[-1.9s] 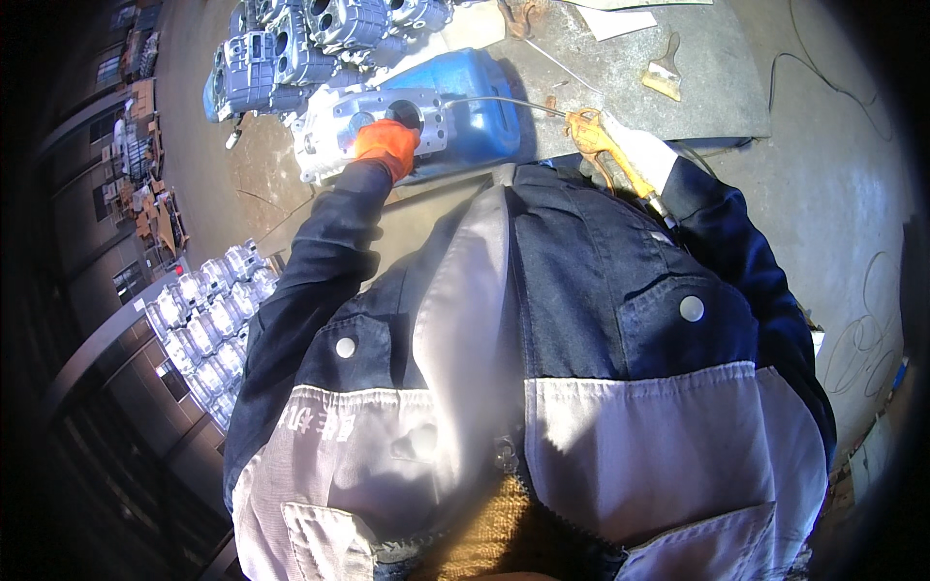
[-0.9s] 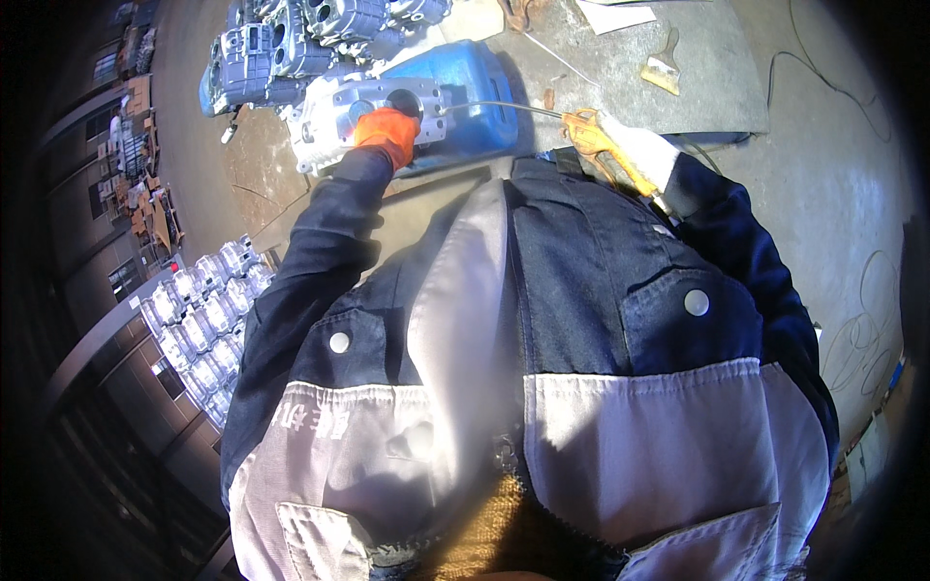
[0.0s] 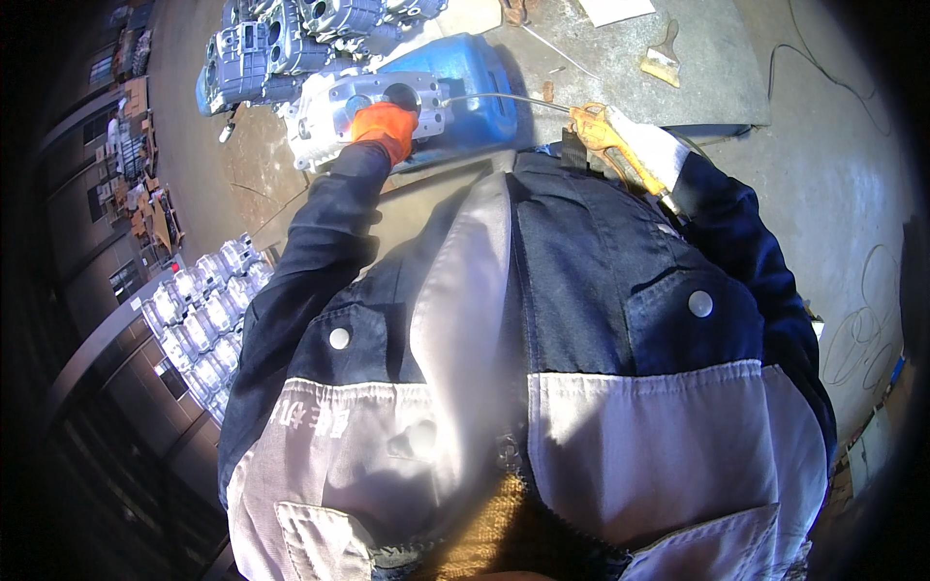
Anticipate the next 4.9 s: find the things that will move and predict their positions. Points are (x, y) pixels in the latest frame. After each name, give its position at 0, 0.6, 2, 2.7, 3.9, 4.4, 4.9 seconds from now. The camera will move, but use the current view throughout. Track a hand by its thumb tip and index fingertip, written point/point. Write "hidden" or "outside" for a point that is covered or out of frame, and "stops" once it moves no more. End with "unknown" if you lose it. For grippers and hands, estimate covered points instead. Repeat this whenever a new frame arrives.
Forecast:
orange air blow gun with long nozzle: (594, 128) (596, 104) (605, 117) (588, 117) (570, 110) (532, 115) (517, 53)
silver cast metal gearbox housing: (363, 113) (362, 112) (405, 107) (402, 110) (402, 107) (378, 130) (360, 144)
right hand: (607, 113)/(583, 130) (614, 91)/(586, 102) (616, 130)/(629, 140) (604, 106)/(595, 128) (595, 119)/(581, 105) (531, 114)/(542, 119) (517, 31)/(512, 55)

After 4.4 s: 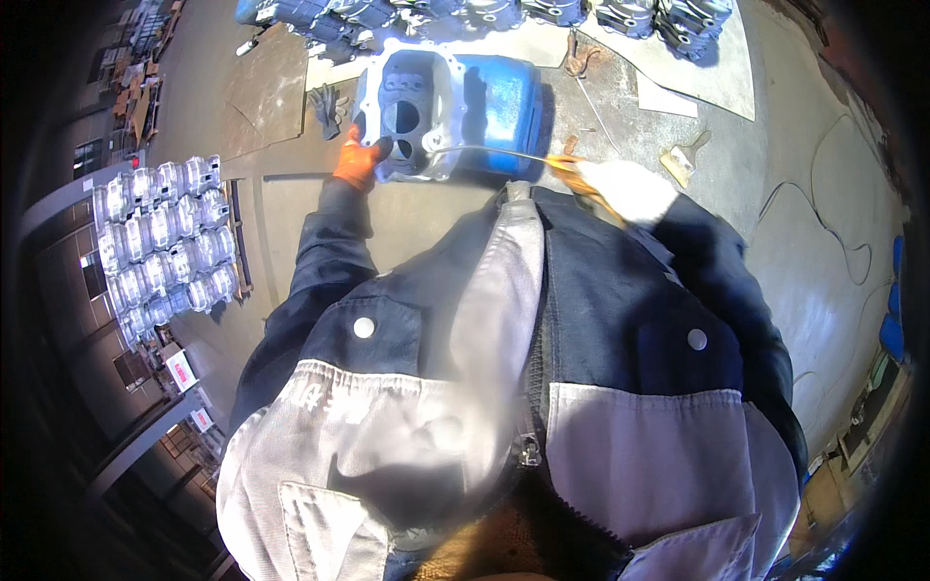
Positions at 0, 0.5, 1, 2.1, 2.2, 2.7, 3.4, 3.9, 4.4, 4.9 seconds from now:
orange air blow gun with long nozzle: (573, 171) (584, 111) (558, 124) (594, 151) (616, 144) (638, 143) (477, 174) (391, 337) (357, 382) (369, 392)
silver cast metal gearbox housing: (410, 113) (375, 119) (368, 120) (363, 126) (364, 126) (345, 138) (412, 417) (415, 481) (440, 484) (436, 488)
left hand: (390, 142)/(369, 116) (387, 148)/(357, 132) (386, 128)/(374, 123) (389, 127)/(379, 128) (405, 118)/(393, 119) (398, 123)/(392, 123) (420, 393)/(422, 391) (427, 468)/(429, 468) (445, 460)/(450, 463) (412, 440)/(410, 447)
right hand: (577, 172)/(575, 177) (598, 95)/(577, 110) (572, 107)/(566, 148) (597, 136)/(595, 148) (624, 125)/(605, 136) (646, 119)/(630, 135) (457, 169)/(472, 181) (364, 340)/(383, 339) (351, 378)/(366, 378) (361, 396)/(367, 386)

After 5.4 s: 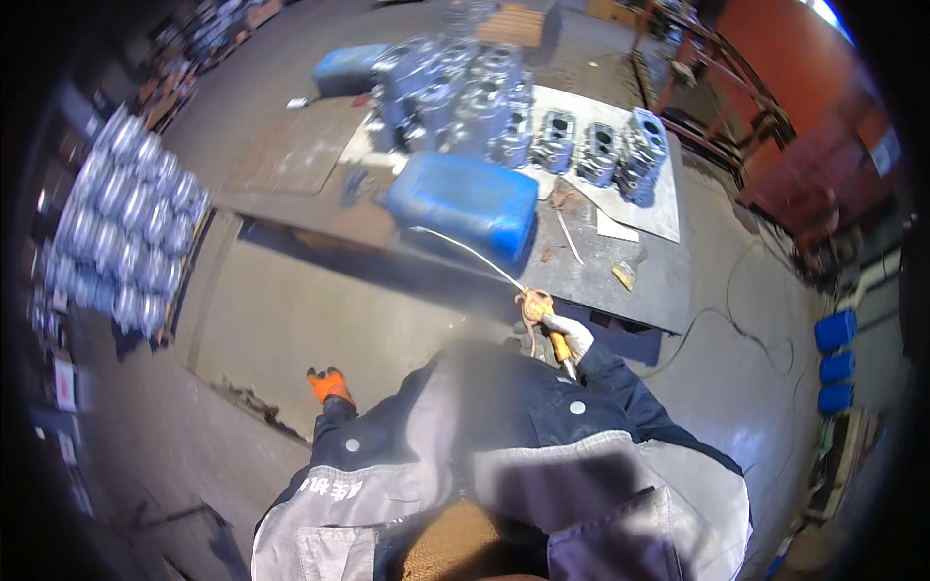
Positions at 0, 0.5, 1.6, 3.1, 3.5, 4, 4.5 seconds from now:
orange air blow gun with long nozzle: (538, 306) (614, 326) (614, 385) (571, 160) (577, 176) (639, 230) (638, 234)
silver cast metal gearbox housing: (645, 142) (645, 142) (641, 142) (494, 186) (491, 192) (489, 184) (484, 186)
left hand: (331, 371)/(313, 369) (521, 195)/(505, 168) (653, 161)/(643, 154) (510, 206)/(500, 180) (495, 193)/(484, 176) (510, 208)/(496, 177) (501, 206)/(487, 178)
right hand: (545, 320)/(530, 317) (618, 335)/(602, 324) (612, 394)/(599, 381) (582, 150)/(570, 167) (593, 184)/(582, 181) (650, 231)/(635, 250) (651, 227)/(629, 232)

